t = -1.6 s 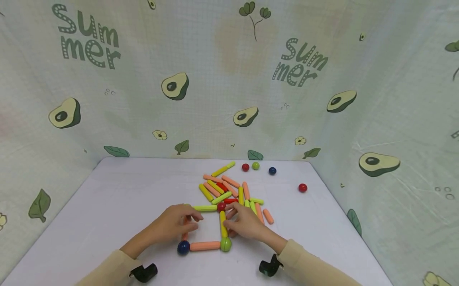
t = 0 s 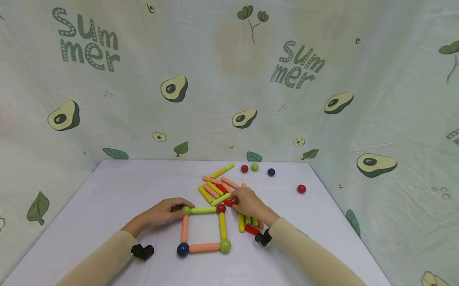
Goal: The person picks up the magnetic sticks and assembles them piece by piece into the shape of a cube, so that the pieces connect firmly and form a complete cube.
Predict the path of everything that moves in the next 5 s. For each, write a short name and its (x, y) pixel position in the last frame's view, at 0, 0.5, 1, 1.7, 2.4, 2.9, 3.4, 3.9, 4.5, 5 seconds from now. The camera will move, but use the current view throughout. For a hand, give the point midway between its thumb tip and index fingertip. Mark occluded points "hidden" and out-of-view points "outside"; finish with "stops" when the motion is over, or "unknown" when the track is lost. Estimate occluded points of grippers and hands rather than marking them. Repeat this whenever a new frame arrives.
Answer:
short red magnetic stick: (229, 203) (213, 212) (199, 217) stops
long pink magnetic stick: (260, 222) (260, 222) (260, 222) (260, 222) (260, 222) (260, 222) (260, 222) (258, 213) (250, 211) (212, 229)
left hand: (189, 213) (189, 213) (190, 213) (189, 214) (195, 221) stops
right hand: (230, 206) (214, 216) (199, 222) (195, 224) (197, 224) (217, 214) (257, 215) (259, 217) (249, 215) (212, 233)

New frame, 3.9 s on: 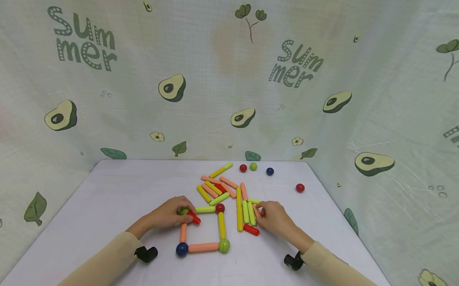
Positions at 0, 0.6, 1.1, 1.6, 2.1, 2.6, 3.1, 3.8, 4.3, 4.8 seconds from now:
long pink magnetic stick: (257, 212) (248, 210) (210, 228) stops
right hand: (258, 216) (248, 214) (211, 233) (206, 235) (207, 235) (206, 235) (206, 232) (252, 201) (265, 198) (258, 202)

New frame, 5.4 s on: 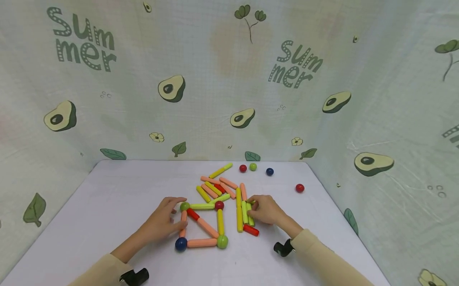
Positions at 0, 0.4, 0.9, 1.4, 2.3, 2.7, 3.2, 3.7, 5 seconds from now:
magnetic stick and ball frame: (202, 225) (202, 224) (200, 222) (197, 216) stops
short red magnetic stick: (193, 214) (193, 214) (193, 211) (194, 203) stops
long pink magnetic stick: (207, 228) (208, 228) (204, 226) (198, 222) (199, 221) (199, 220) (197, 220) (195, 218) hidden
lime green magnetic stick: (250, 214) (250, 214) (252, 214) (253, 214) (211, 212) (203, 221) (200, 223) stops
left hand: (186, 215) (182, 229) (181, 228) (177, 218) (179, 216) (179, 215) (178, 214) (177, 211) (198, 217)
right hand: (249, 211) (248, 211) (249, 212) (251, 214) (211, 214) (202, 223) (199, 225) (197, 223) (283, 183)

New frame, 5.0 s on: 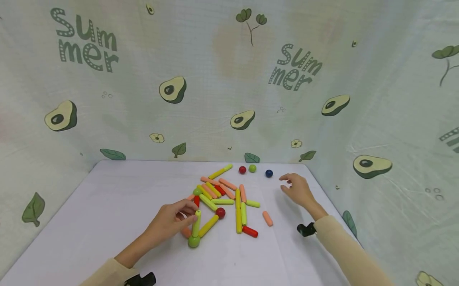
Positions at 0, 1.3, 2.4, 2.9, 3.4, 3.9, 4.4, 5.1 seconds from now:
lime green magnetic stick: (196, 223) (197, 224) (191, 225) (184, 224) stops
red magnetic ball: hidden (228, 192) (196, 206) (189, 206) stops
left hand: (197, 218) (197, 220) (192, 220) (185, 217) (189, 209) (184, 211) stops
right hand: (283, 185) (228, 195) (197, 209) (189, 209) (209, 203) (247, 197) (246, 199) (250, 201)

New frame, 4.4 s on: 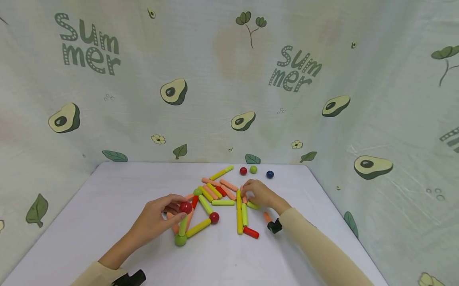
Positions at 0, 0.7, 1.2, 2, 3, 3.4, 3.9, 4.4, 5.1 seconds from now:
lime green magnetic stick: (183, 226) (183, 226) (183, 225) (175, 222) (173, 223) stops
red magnetic ball: (185, 207) (186, 207) (185, 207) (177, 203) (174, 206) (171, 206) (168, 208) stops
long pink magnetic stick: (244, 195) (251, 197) (257, 198) (235, 193) (189, 203) stops
left hand: (186, 211) (186, 211) (186, 210) (178, 207) (175, 210) (179, 208) stops
right hand: (247, 200) (251, 202) (257, 201) (233, 197) (190, 206) (188, 207) (209, 198) (245, 176) (243, 175)

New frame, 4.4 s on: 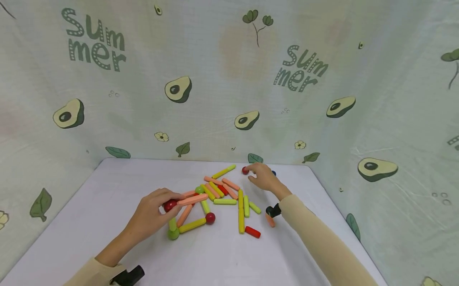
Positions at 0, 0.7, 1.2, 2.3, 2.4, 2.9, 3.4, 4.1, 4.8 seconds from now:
red magnetic ball: (245, 170) (245, 171) (241, 173) (206, 190) stops
lime green magnetic stick: (225, 202) (225, 202) (225, 202) (225, 202) (225, 202) (225, 202) (225, 202) (223, 206) (216, 205)
left hand: (181, 205) (181, 205) (182, 205) (176, 201) (177, 201) (196, 200) stops
right hand: (247, 175) (245, 174) (240, 177) (205, 194) (205, 195) (205, 197) (215, 198) (222, 207) (215, 208)

